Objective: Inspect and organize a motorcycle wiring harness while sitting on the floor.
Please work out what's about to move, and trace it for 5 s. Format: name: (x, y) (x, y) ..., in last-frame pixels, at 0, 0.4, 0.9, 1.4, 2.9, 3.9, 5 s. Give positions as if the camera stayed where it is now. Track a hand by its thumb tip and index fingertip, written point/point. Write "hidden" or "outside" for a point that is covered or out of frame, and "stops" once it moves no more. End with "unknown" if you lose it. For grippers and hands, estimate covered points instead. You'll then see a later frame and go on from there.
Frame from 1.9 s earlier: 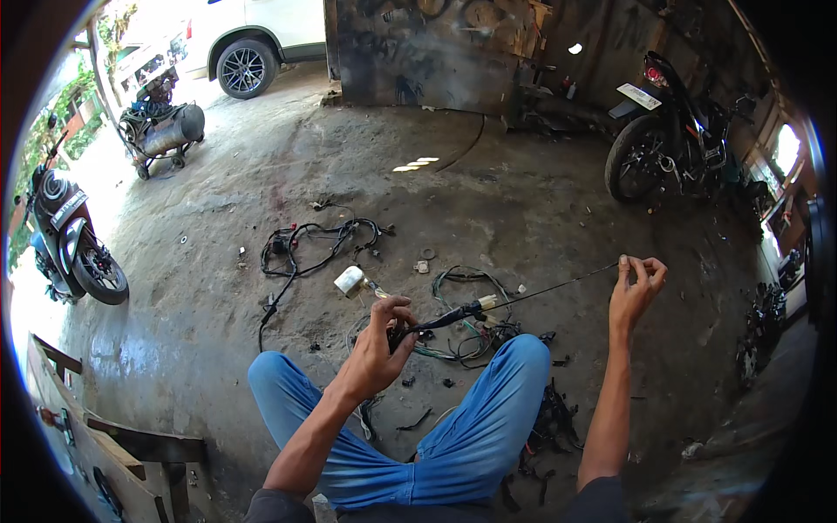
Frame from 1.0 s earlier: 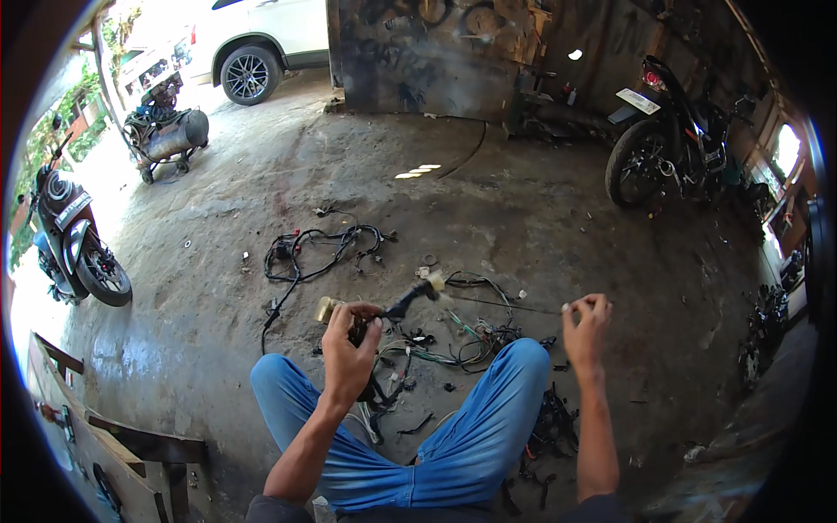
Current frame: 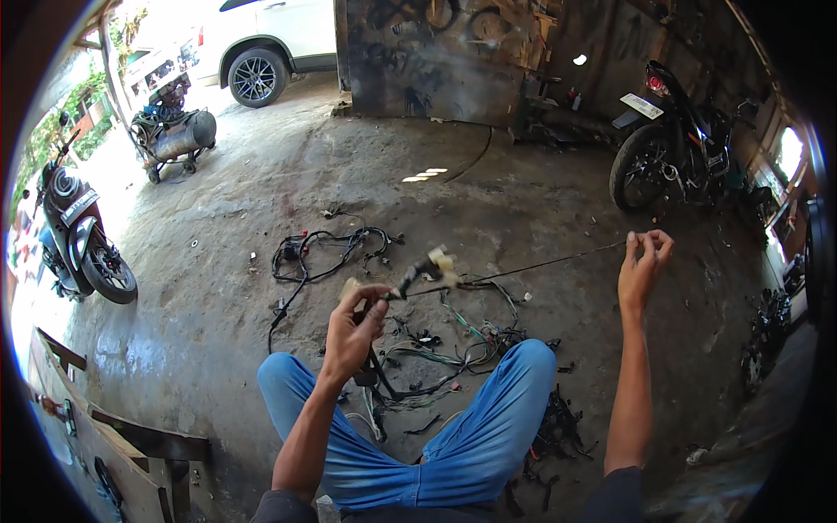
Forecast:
wiring harness with cream connectors: (373, 311) (404, 317) (398, 342) (366, 297) (418, 338) (417, 345) (405, 323)
long strip of black tape: (536, 265) (564, 290) (602, 355) (625, 403) hidden hidden hidden
left hand: (389, 309)/(392, 298) (406, 315)/(401, 309) (400, 341)/(403, 333) (373, 293)/(374, 292) (414, 341)/(420, 340) (432, 369)/(423, 362) (411, 312)/(407, 311)
right hand: (632, 235)/(638, 241) (662, 258)/(666, 263) (670, 264)/(672, 267) (607, 398)/(611, 407) (438, 324)/(431, 320) (425, 337)/(420, 325) (460, 269)/(444, 258)

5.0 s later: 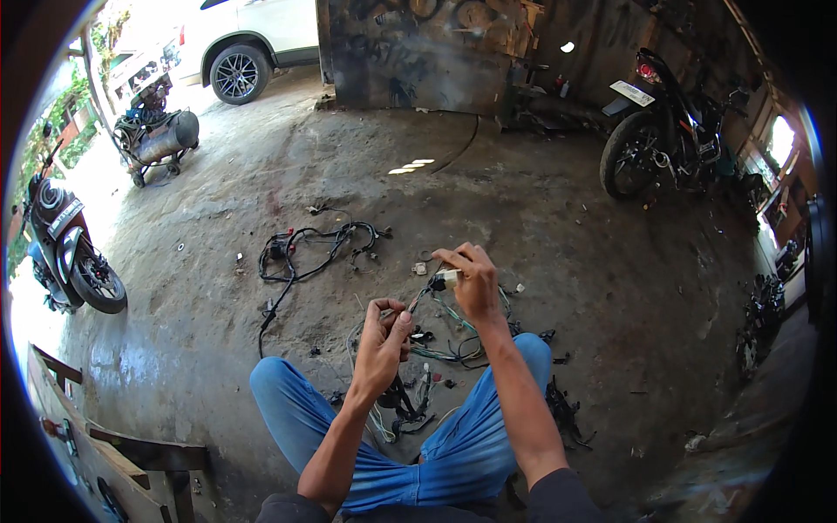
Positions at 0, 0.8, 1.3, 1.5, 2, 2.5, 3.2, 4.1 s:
wiring harness with cream connectors: (399, 323) (393, 330) (431, 353) (426, 348) (417, 348) (408, 360) (404, 333) (419, 344)
scrap of black tape: hidden hidden hidden hidden (427, 327) (515, 278) (574, 411) hidden
left hand: (406, 313)/(401, 311) (399, 329)/(400, 311) (444, 361)/(437, 335) (432, 355)/(432, 341) (399, 340)/(414, 340) (392, 350)/(409, 366) (417, 323)/(423, 307) (433, 348)/(435, 339)
right hand: (455, 264)/(438, 253) (552, 416)/(557, 410) (455, 335)/(471, 318) (441, 347)/(445, 337) (443, 336)/(441, 325) (533, 275)/(530, 272) (580, 416)/(580, 408) (565, 374)/(573, 357)

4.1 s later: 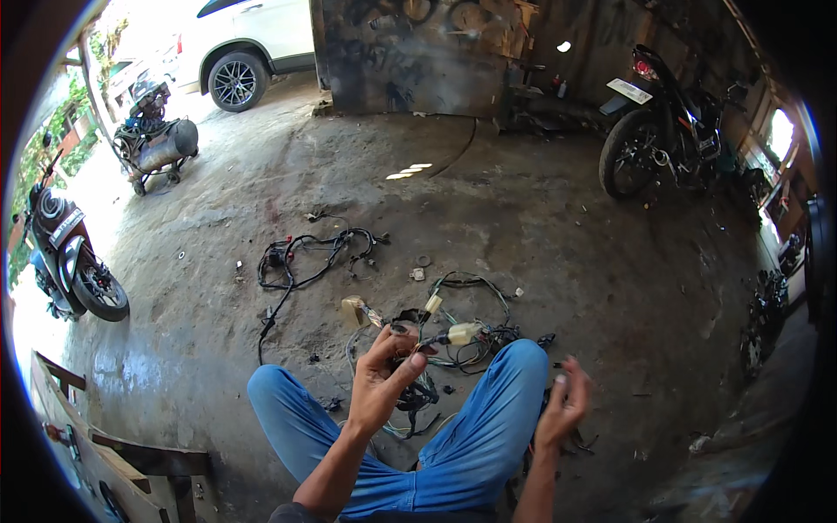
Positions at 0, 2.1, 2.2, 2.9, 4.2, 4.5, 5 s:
wiring harness with cream connectors: (408, 353) (394, 341) (390, 340) (400, 321) (402, 326) (401, 328) (402, 334)
left hand: (421, 357)/(424, 348) (352, 301)/(387, 281) (350, 298)/(384, 279) (399, 323)/(406, 309) (393, 345)/(393, 329) (388, 339)/(392, 329) (393, 335)/(399, 335)
right hand: (560, 380)/(568, 362) (396, 365)/(410, 339) (394, 360)/(406, 335) (411, 332)/(415, 318) (432, 328)/(421, 325) (429, 336)/(428, 322) (432, 330)/(431, 320)

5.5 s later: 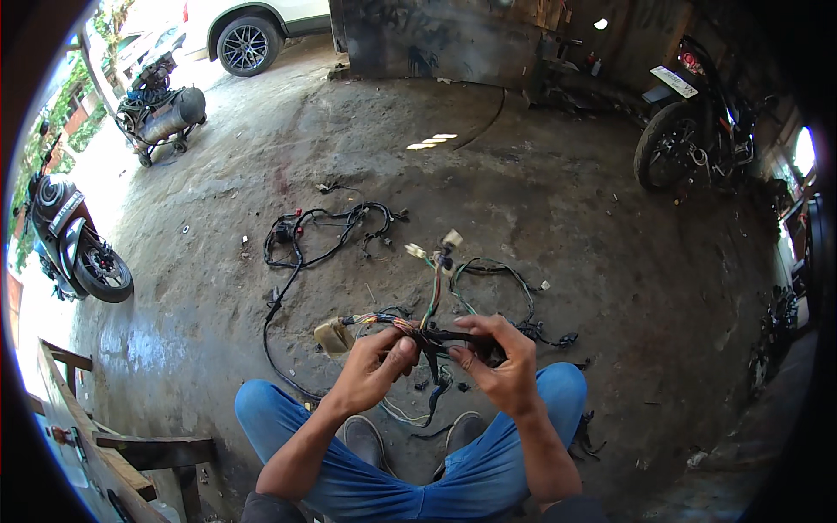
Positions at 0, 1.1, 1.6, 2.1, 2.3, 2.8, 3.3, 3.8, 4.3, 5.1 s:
wiring harness with cream connectors: (425, 337) (431, 344) (417, 341) (412, 336) (407, 336) (400, 337) (395, 344) (390, 335) (384, 336) (392, 335)
left hand: (419, 344)/(419, 346) (423, 353)/(425, 368) (408, 326)/(408, 358) (410, 320)/(409, 341) (397, 316)/(412, 349) (384, 319)/(403, 355) (386, 324)/(393, 369) (378, 314)/(386, 356) (376, 315)/(384, 352) (391, 321)/(378, 331)
right hand: (453, 356)/(463, 321) (490, 313)/(514, 285) (425, 351)/(429, 334) (441, 346)/(435, 338) (438, 346)/(433, 337) (459, 359)/(475, 330) (491, 322)/(467, 326) (449, 341)/(450, 328) (436, 352)/(446, 338) (441, 337)/(447, 336)

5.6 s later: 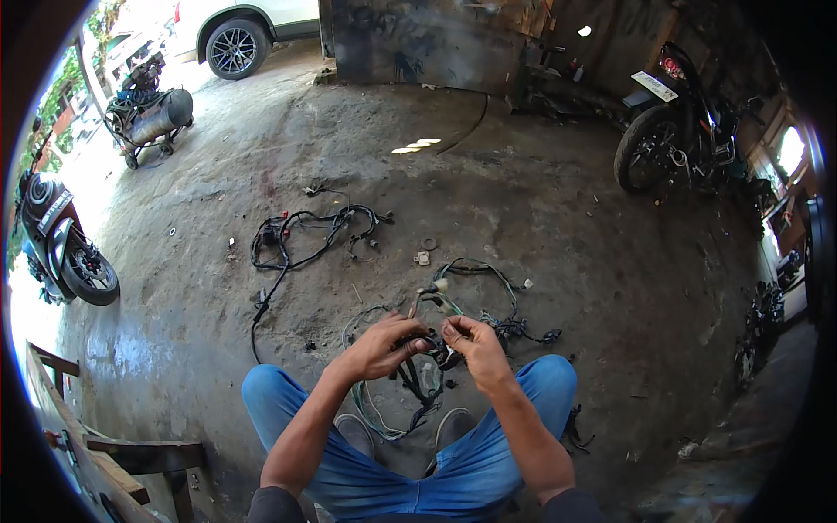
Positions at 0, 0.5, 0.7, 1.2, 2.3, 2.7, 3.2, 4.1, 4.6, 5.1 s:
wiring harness with cream connectors: (412, 346) (414, 347) (409, 344) (411, 337) (409, 337) (385, 331) (397, 334) (403, 335) (407, 342) (420, 346)
left hand: (426, 347)/(426, 333) (423, 332)/(432, 333) (415, 322)/(414, 320) (426, 332)/(430, 317) (422, 337)/(421, 326) (391, 304)/(389, 302) (403, 312)/(405, 313) (414, 322)/(404, 327) (409, 324)/(403, 316) (427, 350)/(435, 334)
right hand: (444, 326)/(437, 330) (435, 342)/(427, 332) (429, 347)/(421, 344) (456, 334)/(446, 345) (467, 310)/(458, 325) (407, 347)/(408, 349) (451, 310)/(439, 320) (425, 333)/(422, 329) (430, 334)/(429, 323) (452, 303)/(446, 303)

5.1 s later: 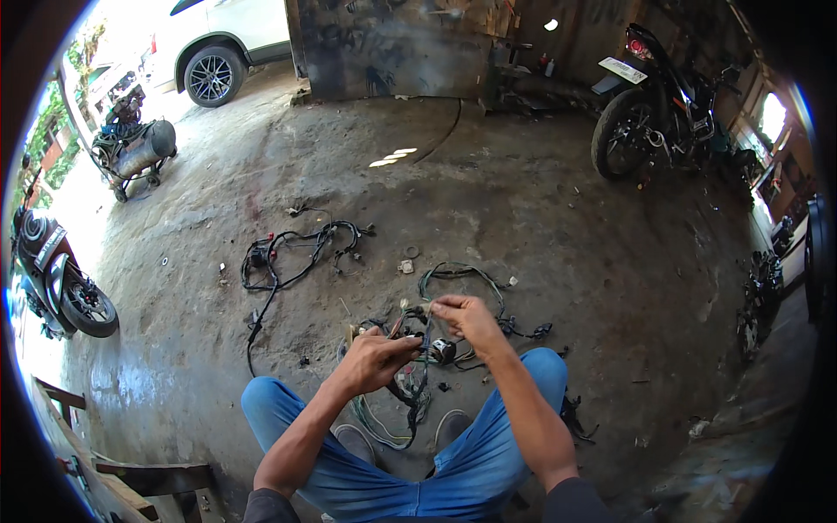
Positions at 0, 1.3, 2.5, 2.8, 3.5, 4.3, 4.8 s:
wiring harness with cream connectors: (403, 350) (388, 344) (366, 349) (365, 354) (395, 368) (391, 371) (398, 381)
left hand: (410, 354)/(417, 338) (382, 318)/(385, 326) (357, 335)/(356, 328) (367, 344)/(362, 334) (410, 361)/(406, 354) (396, 362)/(392, 358) (407, 377)/(401, 369)
right hand: (432, 306)/(427, 307) (404, 332)/(399, 336) (469, 302)/(469, 302) (604, 342)/(602, 328) (571, 409)/(576, 406) (585, 388)/(597, 375) (423, 399)/(428, 387)

